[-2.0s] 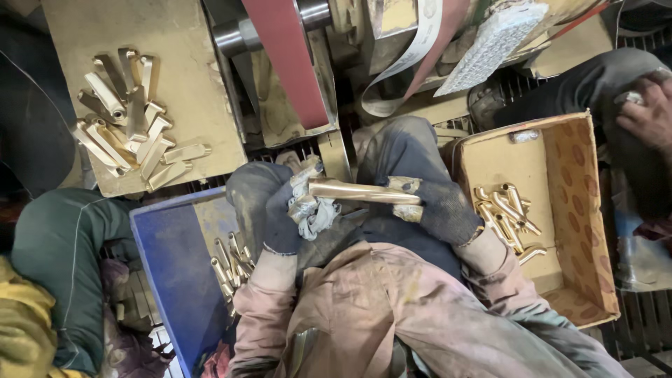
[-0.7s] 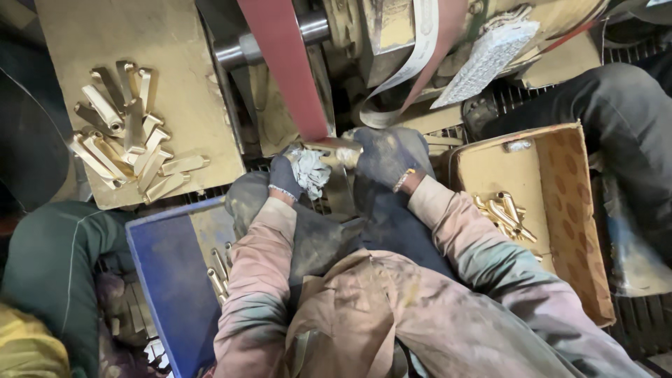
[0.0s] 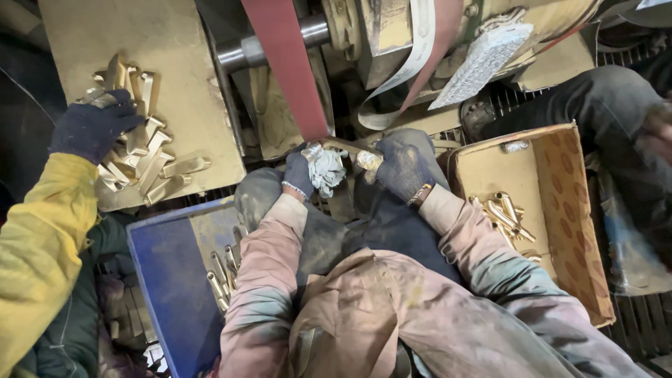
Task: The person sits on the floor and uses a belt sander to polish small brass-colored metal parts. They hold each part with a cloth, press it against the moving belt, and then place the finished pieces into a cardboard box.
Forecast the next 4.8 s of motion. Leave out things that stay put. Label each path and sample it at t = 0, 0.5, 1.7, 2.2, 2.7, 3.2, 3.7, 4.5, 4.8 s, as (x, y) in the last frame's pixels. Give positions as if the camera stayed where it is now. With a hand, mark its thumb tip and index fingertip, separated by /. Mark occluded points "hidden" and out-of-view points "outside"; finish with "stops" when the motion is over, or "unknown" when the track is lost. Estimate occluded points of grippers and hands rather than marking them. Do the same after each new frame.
brass lever handle: (344, 147) (337, 147) (350, 182) (349, 186) (273, 202) (227, 274) (257, 279) (214, 230) (214, 230)
crumpled light blue cloth: (326, 169) (323, 172) (309, 213) (311, 215) (265, 234) (236, 308) (277, 311) (249, 155) (286, 144)
left hand: (309, 151)/(314, 142) (305, 156)/(310, 144) (300, 192)/(310, 174) (311, 197)/(316, 176) (235, 234)/(237, 225) (225, 296)/(217, 301) (255, 279)/(256, 277) (300, 140)/(303, 135) (324, 126)/(326, 124)
right hand: (360, 159)/(376, 156) (350, 147)/(361, 150) (380, 178)/(370, 173) (380, 168)/(369, 169) (375, 185)/(366, 165) (374, 181)/(366, 162) (377, 177)/(369, 159) (406, 144)/(407, 134) (411, 143)/(414, 131)

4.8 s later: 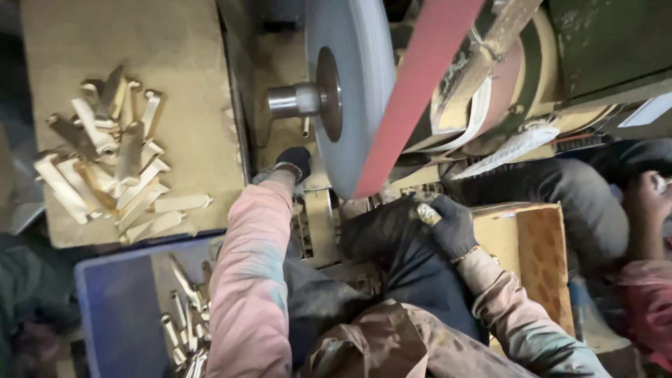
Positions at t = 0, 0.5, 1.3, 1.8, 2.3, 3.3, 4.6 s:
crumpled light blue cloth: (261, 176) hidden hidden hidden hidden hidden (257, 193)
left hand: (305, 164)/(306, 161) (315, 155)/(314, 144) (313, 152)/(315, 146) (313, 187)/(312, 188) (304, 177)/(304, 171) (306, 187)/(304, 186) (295, 175)/(294, 177)
right hand: (419, 209)/(420, 197) (427, 215)/(428, 204) (425, 213)/(424, 201) (418, 207)/(417, 196) (417, 207)/(417, 194) (411, 202)/(412, 191) (404, 204)/(404, 194)

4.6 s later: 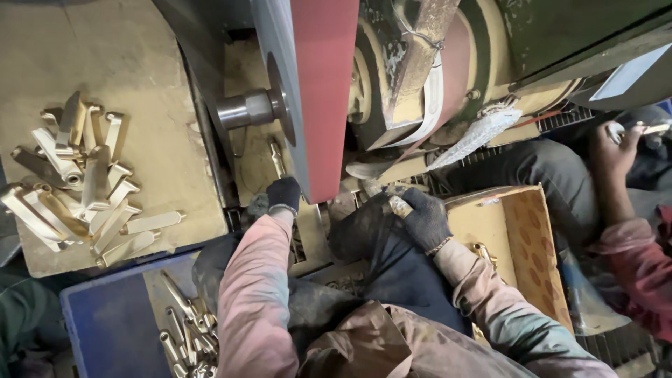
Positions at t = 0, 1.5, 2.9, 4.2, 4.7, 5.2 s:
brass lever handle: (277, 160) (277, 167) (373, 344) (367, 276) (356, 252) (362, 263)
crumpled light blue cloth: (257, 206) (291, 204) (307, 287) (308, 242) (307, 232) (309, 234)
left hand: (292, 184)/(292, 187) (278, 185)/(274, 185) (276, 269)/(280, 255) (302, 226)/(308, 218) (302, 214)/(306, 204) (297, 212)/(306, 208)
right hand: (394, 202)/(394, 192) (392, 201)/(391, 190) (351, 269)/(348, 247) (333, 261)/(332, 244) (334, 248)/(326, 241) (338, 252)/(330, 244)

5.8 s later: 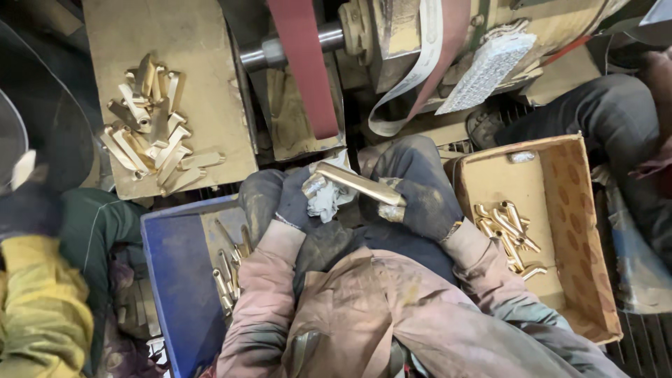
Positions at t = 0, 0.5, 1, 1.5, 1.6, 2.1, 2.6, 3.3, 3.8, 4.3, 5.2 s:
brass lever handle: (358, 184) (356, 152) (349, 147) (338, 148) (336, 149) (349, 153) (368, 196) (351, 152) (341, 151) (319, 145) (360, 174)
crumpled light blue cloth: (329, 195) (335, 164) (328, 162) (320, 163) (318, 164) (329, 168) (331, 208) (326, 165) (317, 169) (306, 165) (324, 187)
left hand: (316, 172)/(329, 173) (327, 144)/(332, 140) (315, 145)/(323, 139) (309, 147)/(317, 142) (311, 151)/(317, 145) (315, 147)/(323, 144) (321, 192)/(329, 178) (313, 151)/(320, 144) (301, 149)/(310, 144) (292, 148)/(303, 148) (318, 171)/(324, 161)
right hand: (382, 210)/(383, 183) (367, 171)/(382, 156) (351, 157)/(369, 148) (339, 152)/(356, 147) (335, 151)/(353, 143) (359, 162)/(372, 151) (395, 222)/(397, 190) (363, 167)/(372, 146) (347, 160)/(363, 150) (333, 151)/(343, 137) (383, 199)/(387, 171)

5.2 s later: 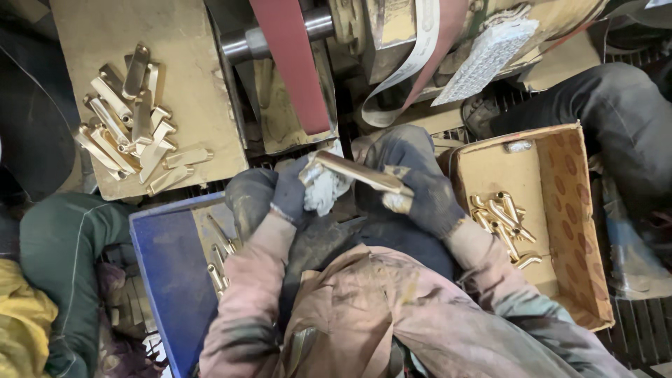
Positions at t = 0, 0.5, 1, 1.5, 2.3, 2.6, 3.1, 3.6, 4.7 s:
brass lever handle: (361, 173) (354, 143) (337, 138) (322, 140) (384, 193) (399, 190) (362, 207) (353, 161) (330, 139)
crumpled light blue cloth: (324, 187) (329, 158) (320, 160) (309, 162) (344, 230) (347, 227) (328, 208) (315, 177) (315, 157)
left hand: (317, 170)/(323, 159) (317, 144)/(320, 137) (311, 146)/(317, 138) (302, 150)/(309, 145) (333, 216)/(345, 203) (337, 216)/(344, 206) (314, 193)/(321, 188) (309, 155)/(316, 151) (307, 146)/(313, 139)
right hand: (386, 200)/(390, 171) (363, 153)/(377, 154) (350, 143)/(359, 141) (350, 142)/(349, 142) (406, 196)/(398, 176) (401, 190)/(396, 171) (386, 236)/(376, 206) (370, 175)/(380, 160) (341, 132)/(352, 138)

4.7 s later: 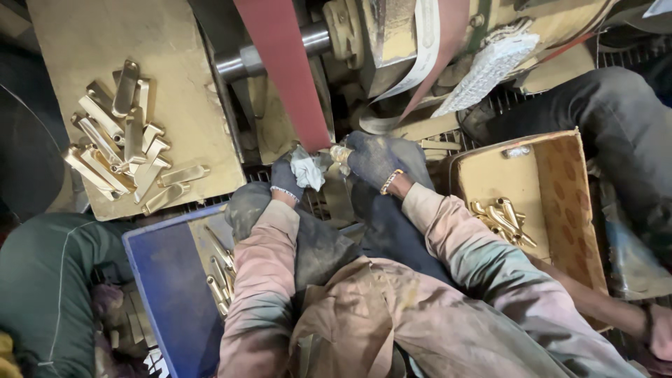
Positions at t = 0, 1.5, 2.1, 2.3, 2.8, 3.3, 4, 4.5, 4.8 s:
brass lever handle: (323, 153) (331, 155) (347, 187) (357, 204) (354, 180) (327, 151) (336, 149) (326, 150) (324, 158)
crumpled light blue cloth: (308, 170) (308, 173) (309, 207) (316, 219) (312, 196) (309, 175) (316, 175) (314, 175) (306, 180)
left hand: (300, 159)/(305, 152) (291, 156)/(301, 151) (297, 187)/(309, 175) (309, 205)/(318, 189) (306, 175)/(313, 173) (301, 159)/(307, 161) (304, 158)/(312, 158) (300, 160)/(308, 159) (293, 161)/(303, 161)
right hand: (334, 150)/(346, 153) (337, 162)/(341, 146) (375, 206)/(372, 180) (389, 226)/(386, 196) (377, 200)/(378, 177) (346, 152)/(351, 153) (360, 152)/(367, 154) (346, 144)/(351, 157) (349, 160)/(350, 166)

